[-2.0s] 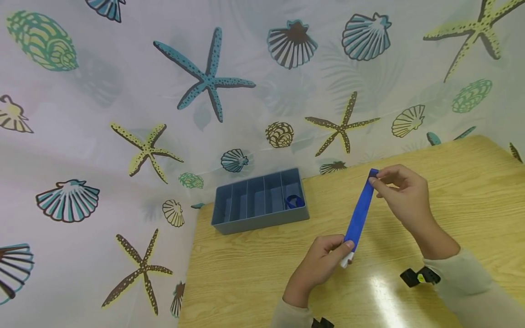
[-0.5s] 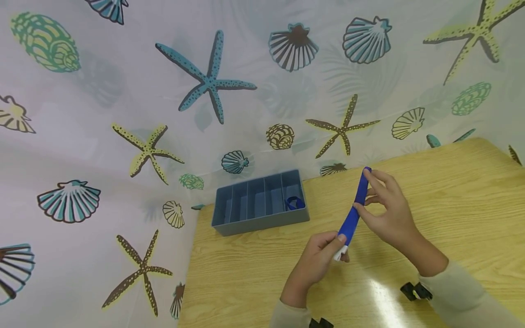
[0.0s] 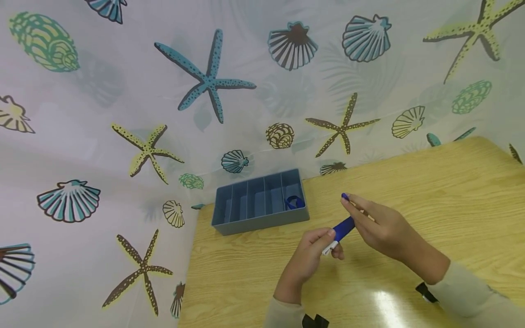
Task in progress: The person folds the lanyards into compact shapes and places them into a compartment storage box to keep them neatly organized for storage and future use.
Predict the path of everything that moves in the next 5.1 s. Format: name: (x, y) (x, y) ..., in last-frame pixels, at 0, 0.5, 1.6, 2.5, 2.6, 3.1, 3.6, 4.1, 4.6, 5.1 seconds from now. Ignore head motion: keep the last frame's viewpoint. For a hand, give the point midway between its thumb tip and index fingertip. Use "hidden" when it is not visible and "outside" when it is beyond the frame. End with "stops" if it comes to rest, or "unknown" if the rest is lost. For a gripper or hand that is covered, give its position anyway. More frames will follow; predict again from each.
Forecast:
blue lanyard with white clip: (345, 227) (338, 236) (340, 244) (347, 235) (348, 235) (349, 237) (349, 238) (348, 234) (346, 228) (346, 227)
left hand: (336, 237) (336, 236) (338, 244) (335, 244) (335, 244) (335, 247) (338, 249) (341, 247) stops
right hand: (346, 207) (347, 229) (349, 241) (354, 213) (355, 215) (361, 218) (362, 216) (351, 207) (347, 199) (343, 199)

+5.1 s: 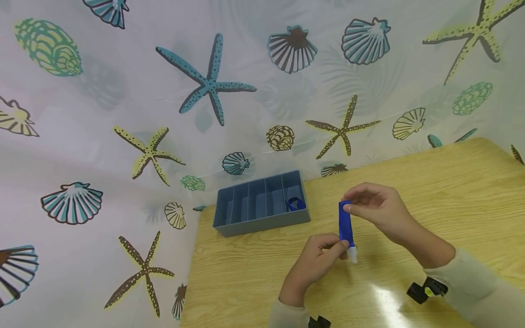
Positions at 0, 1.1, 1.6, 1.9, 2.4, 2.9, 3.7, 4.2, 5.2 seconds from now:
blue lanyard with white clip: (346, 229) (342, 222) (345, 220) (346, 220) (346, 219) (348, 221) (344, 227) (337, 223) (334, 222)
left hand: (344, 245) (344, 232) (346, 236) (347, 238) (347, 237) (352, 235) (348, 228) (342, 227) (338, 218)
right hand: (343, 200) (343, 202) (348, 196) (347, 195) (345, 195) (345, 201) (341, 220) stops

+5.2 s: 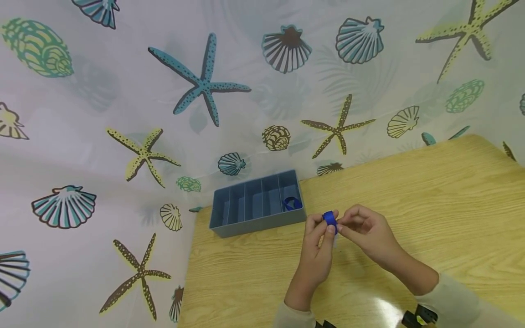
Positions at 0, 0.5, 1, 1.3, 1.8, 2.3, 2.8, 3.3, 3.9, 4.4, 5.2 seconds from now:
left hand: (334, 217) (335, 224) (336, 226) (336, 229) (332, 222) (324, 217) (324, 215) (326, 215) (331, 222) (324, 222) (325, 220)
right hand: (339, 222) (334, 227) (335, 229) (335, 229) (337, 228) (337, 228) (337, 230) (336, 231) (335, 229) (333, 222) (329, 234)

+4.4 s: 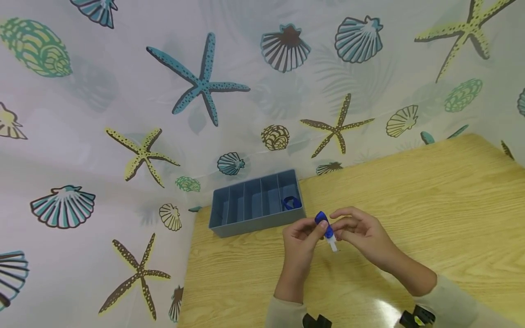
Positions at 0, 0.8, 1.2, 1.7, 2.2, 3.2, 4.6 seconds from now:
right hand: (333, 221) (328, 233) (329, 234) (329, 228) stops

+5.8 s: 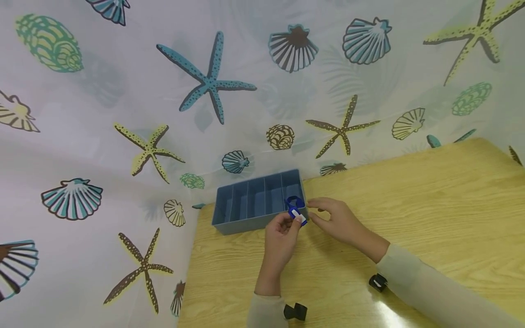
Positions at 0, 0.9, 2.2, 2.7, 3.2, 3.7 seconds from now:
blue lanyard with white clip: (298, 216) (300, 217) (274, 202) stops
left hand: (301, 215) (303, 216) (278, 201) stops

